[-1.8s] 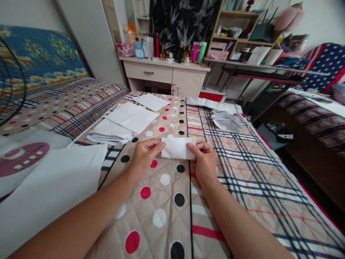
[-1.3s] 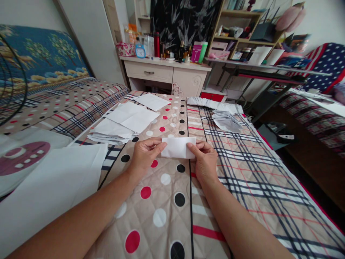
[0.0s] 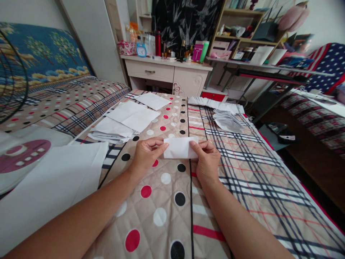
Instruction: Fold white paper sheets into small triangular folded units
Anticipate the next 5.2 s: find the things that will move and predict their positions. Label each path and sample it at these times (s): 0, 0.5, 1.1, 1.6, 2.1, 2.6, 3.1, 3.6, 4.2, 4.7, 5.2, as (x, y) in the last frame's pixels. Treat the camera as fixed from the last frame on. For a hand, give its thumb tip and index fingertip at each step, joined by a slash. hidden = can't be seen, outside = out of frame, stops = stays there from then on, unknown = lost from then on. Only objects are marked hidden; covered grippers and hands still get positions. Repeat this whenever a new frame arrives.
small white paper sheet: (181, 148) (181, 148) (180, 148) (180, 148) (179, 149) (178, 151) (175, 154) (177, 154) (175, 155) (179, 155) (179, 155)
left hand: (169, 145)/(167, 148) (169, 145)/(166, 149) (169, 144)/(166, 147) (168, 144)/(164, 148) (168, 144)/(157, 140) (167, 145)/(159, 139) (164, 149)/(167, 148) (173, 154)/(174, 153) (170, 164)/(174, 152) (182, 145)/(179, 132) (168, 154)/(172, 151)
right hand: (192, 142)/(196, 150) (192, 142)/(197, 149) (192, 142)/(197, 149) (191, 142)/(197, 150) (190, 142)/(196, 149) (187, 144)/(199, 141) (187, 151)/(186, 151) (188, 151)/(186, 151) (185, 148)/(186, 147) (140, 144)/(150, 124) (140, 191)/(158, 149)

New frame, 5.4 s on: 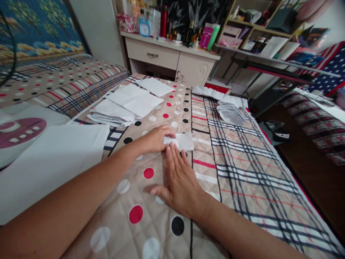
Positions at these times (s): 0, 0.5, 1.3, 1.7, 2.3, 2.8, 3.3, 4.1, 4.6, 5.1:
small white paper sheet: (180, 142) (179, 142) (180, 142) (179, 142) (184, 126) (177, 118) (182, 121) (188, 122) (188, 124) (178, 117)
left hand: (168, 145)/(176, 140) (172, 150)/(176, 140) (173, 150)/(176, 140) (173, 151)/(176, 140) (182, 138)/(180, 132) (182, 131)/(178, 139) (177, 133)/(175, 137) (177, 126)/(177, 136) (182, 134)/(179, 140) (173, 127)/(168, 133)
right hand: (149, 192)/(166, 149) (176, 188)/(190, 150) (186, 160)/(195, 148) (183, 137)/(187, 134) (192, 126)/(194, 126) (181, 130)/(182, 137) (185, 130)/(189, 142) (194, 128)/(198, 142) (186, 132)/(189, 142) (194, 127)/(191, 135)

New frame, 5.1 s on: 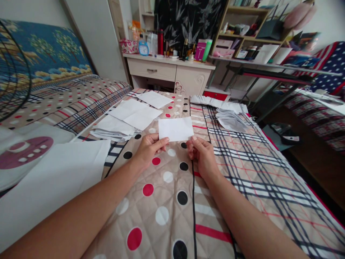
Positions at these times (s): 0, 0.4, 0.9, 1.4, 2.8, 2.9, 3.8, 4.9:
small white paper sheet: (176, 129) (170, 130) (170, 131) (194, 135) (179, 133) (178, 133) (176, 150) (181, 154)
left hand: (171, 139)/(167, 145) (180, 145)/(175, 149) (178, 147)/(175, 152) (157, 135)/(157, 138) (172, 143)/(168, 152) (171, 142)/(168, 152) (172, 142)/(170, 143) (173, 144)/(166, 152)
right hand: (192, 138)/(190, 146) (183, 142)/(181, 152) (179, 146)/(181, 158) (204, 141)/(208, 150) (190, 146)/(194, 148) (192, 145)/(195, 147) (184, 148)/(188, 148) (186, 143)/(187, 147)

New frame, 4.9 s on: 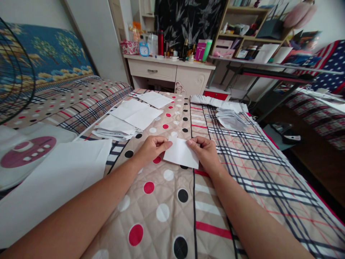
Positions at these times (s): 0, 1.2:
small white paper sheet: (182, 153) (193, 138)
left hand: (174, 142)/(166, 150) (172, 136)/(174, 149)
right hand: (187, 141)/(188, 146) (196, 136)/(198, 133)

